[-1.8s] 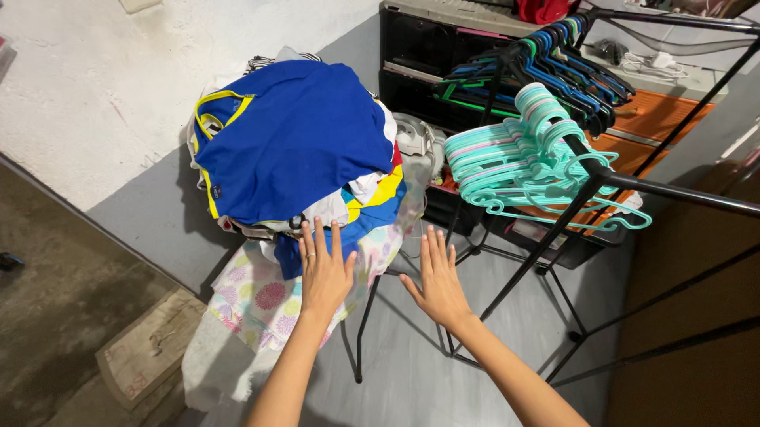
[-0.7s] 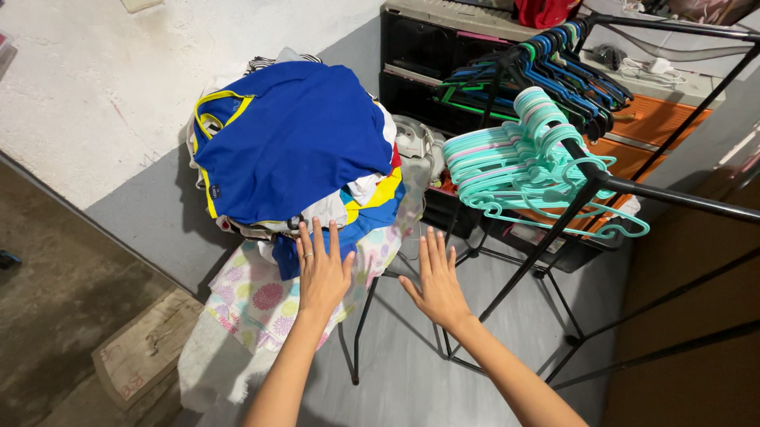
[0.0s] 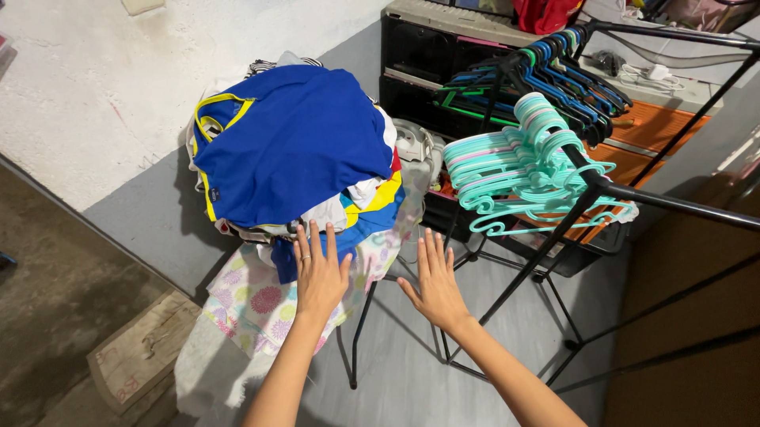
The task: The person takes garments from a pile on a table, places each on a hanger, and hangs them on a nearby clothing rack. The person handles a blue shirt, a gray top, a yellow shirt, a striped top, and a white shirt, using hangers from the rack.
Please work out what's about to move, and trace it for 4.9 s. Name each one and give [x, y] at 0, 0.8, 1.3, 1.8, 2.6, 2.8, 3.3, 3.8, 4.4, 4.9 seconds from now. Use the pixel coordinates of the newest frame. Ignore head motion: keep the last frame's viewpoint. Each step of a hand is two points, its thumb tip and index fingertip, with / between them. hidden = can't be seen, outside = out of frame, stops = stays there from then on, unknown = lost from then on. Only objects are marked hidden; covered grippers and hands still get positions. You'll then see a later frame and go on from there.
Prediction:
blue tank top with yellow trim: [293, 145] [293, 145] [290, 143] [313, 148] [420, 293] [420, 349] [419, 297] [399, 307] [400, 305] [392, 318]
left hand: [349, 255]/[327, 225] [226, 219]/[195, 209] [213, 203]/[216, 214] [333, 229]/[325, 235] [401, 250]/[395, 226] [407, 268]/[408, 234] [405, 268]/[404, 256] [386, 283]/[376, 254] [359, 271]/[371, 273] [385, 278]/[379, 287]
right hand: [399, 281]/[423, 239] [371, 276]/[382, 238] [362, 272]/[370, 235] [357, 277]/[366, 238] [434, 260]/[425, 262] [433, 262]/[426, 266] [426, 285]/[425, 282] [442, 259]/[438, 263] [438, 280]/[428, 272] [400, 321]/[405, 271]

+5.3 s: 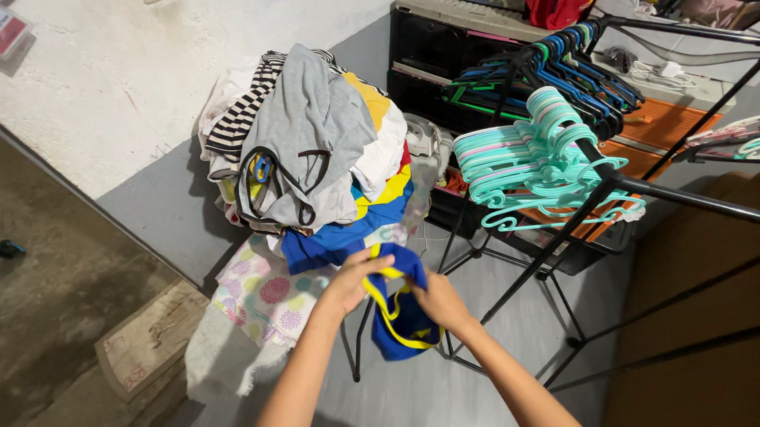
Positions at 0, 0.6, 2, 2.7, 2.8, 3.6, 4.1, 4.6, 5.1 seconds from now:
blue tank top with yellow trim: [401, 302] [418, 286] [399, 299] [378, 272] [380, 274] [402, 296] [400, 288] [372, 343] [405, 343]
left hand: [393, 266]/[394, 253] [393, 304]/[408, 302] [379, 269]/[392, 267] [320, 254]/[349, 240] [323, 254]/[355, 240] [366, 278]/[386, 270] [332, 253]/[332, 264] [419, 309]/[400, 294] [379, 294]/[356, 297]
right hand: [411, 283]/[411, 272] [445, 243]/[428, 249] [425, 284]/[423, 271] [417, 343]/[419, 331] [412, 347]/[414, 338] [410, 295]/[407, 280] [497, 280]/[496, 287] [424, 292]/[413, 273] [451, 348]/[448, 327]

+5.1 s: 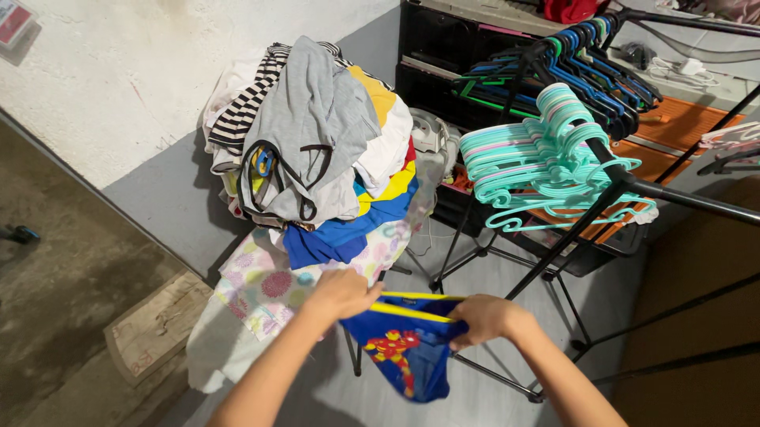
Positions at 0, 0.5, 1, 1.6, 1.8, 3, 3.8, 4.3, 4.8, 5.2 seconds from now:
blue tank top with yellow trim: [404, 342] [393, 292] [392, 297] [376, 304] [382, 301] [373, 306] [382, 332] [404, 305] [414, 310] [427, 322]
mint green plastic hanger: [570, 210] [570, 210] [570, 210] [563, 207] [535, 208] [427, 317] [444, 280] [380, 263] [406, 268] [430, 289]
left hand: [379, 292]/[356, 294] [363, 262]/[358, 246] [367, 254]/[368, 247] [363, 255]/[368, 247] [363, 258]/[371, 246] [371, 265]/[383, 250] [398, 267]/[390, 265] [351, 261]/[345, 261] [378, 267]/[376, 265] [406, 279]/[404, 276]
right hand: [450, 348]/[448, 327] [435, 314]/[448, 308] [464, 280]/[468, 270] [539, 213]/[532, 214] [507, 223]/[505, 224] [413, 334]/[407, 345] [409, 320]/[415, 286] [472, 270]/[463, 263] [471, 280]/[478, 260] [474, 309]/[487, 308]

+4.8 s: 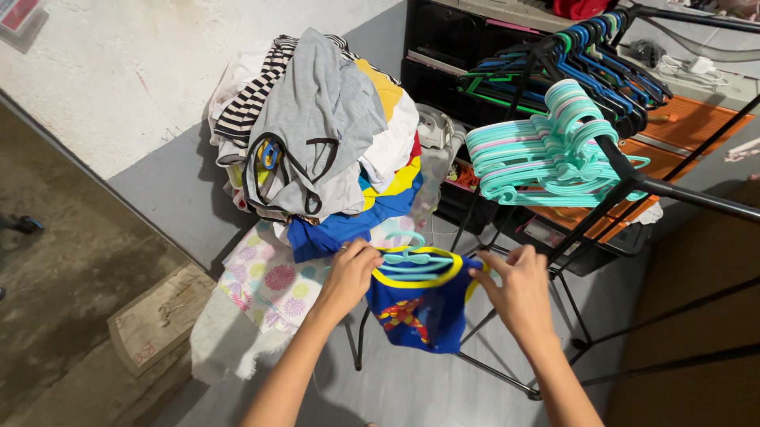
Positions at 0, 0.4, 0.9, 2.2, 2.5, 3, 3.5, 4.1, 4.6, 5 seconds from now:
blue tank top with yellow trim: [418, 305] [431, 316] [596, 350] [609, 268] [608, 273] [605, 284] stops
gray tank top with black trim: [313, 120] [313, 120] [313, 120] [313, 120] [313, 120] [313, 120] [312, 120] [335, 130] [420, 268] [423, 318]
mint green plastic hanger: [410, 262] [433, 284] [638, 304] [669, 230] [657, 223] [667, 237] stops
left hand: [381, 261]/[379, 259] [409, 273]/[407, 270] [400, 269]/[407, 257] [372, 247]/[379, 241] [371, 246]/[379, 239] [329, 219]/[337, 211] [311, 172]/[295, 155] [362, 200]/[362, 196] [411, 251]/[402, 215] [398, 293]/[399, 286]
right hand: [475, 275]/[482, 256] [477, 304]/[490, 304] [686, 341]/[692, 345] [652, 274]/[677, 257] [623, 268]/[657, 244] [566, 256]/[576, 245] [441, 273]/[439, 260] [398, 265]/[404, 240] [431, 257]/[422, 260] [441, 274]/[436, 255]

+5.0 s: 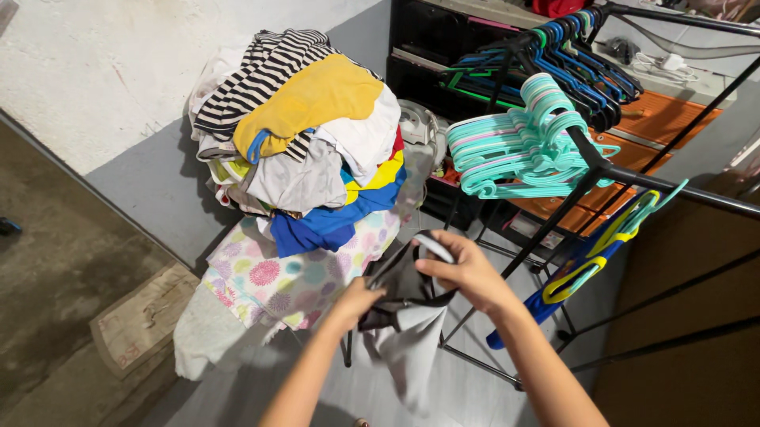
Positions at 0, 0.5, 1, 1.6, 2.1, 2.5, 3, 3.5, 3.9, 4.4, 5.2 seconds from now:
gray tank top with black trim: [406, 311] [406, 283] [395, 284] [412, 279] [411, 275] [397, 270] [388, 278] [400, 257] [362, 271] [377, 273] [361, 316]
left hand: [384, 288]/[385, 282] [376, 254]/[382, 245] [387, 255]/[394, 242] [385, 292]/[386, 283] [376, 256]/[385, 253] [343, 240]/[360, 235] [350, 231]/[374, 231] [309, 241]/[334, 242] [352, 234]/[379, 242] [388, 281]/[366, 259] [380, 265]/[389, 270]
right hand: [421, 265]/[416, 247] [453, 260]/[451, 259] [417, 273]/[415, 271] [465, 243]/[438, 244] [468, 241]/[443, 247] [454, 273]/[439, 275] [412, 281]/[414, 275] [497, 247]/[495, 245] [423, 279]/[428, 258] [422, 250]/[419, 253] [430, 257]/[427, 254]

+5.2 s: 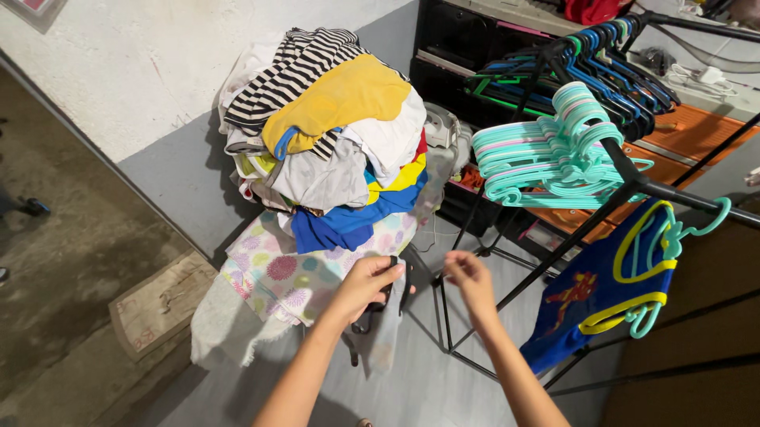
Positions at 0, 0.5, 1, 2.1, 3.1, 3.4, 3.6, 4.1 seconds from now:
gray tank top with black trim: [380, 318] [395, 307] [381, 308] [356, 279] [379, 293] [375, 288] [383, 291] [402, 290]
mint green plastic hanger: [574, 192] [574, 192] [573, 194] [427, 285] [423, 246] [438, 238] [433, 243] [394, 255]
left hand: [401, 267]/[409, 273] [392, 264]/[397, 262] [391, 264]/[394, 263] [362, 224]/[365, 228] [373, 231]/[368, 231] [378, 231]/[373, 233] [376, 239]/[373, 245] [341, 249]/[343, 250]
right hand: [450, 262]/[447, 258] [537, 196]/[531, 196] [536, 173]/[533, 188] [434, 329]/[427, 324] [481, 287]/[473, 289] [401, 288]/[397, 290] [396, 280]/[396, 272] [467, 249]/[462, 250]

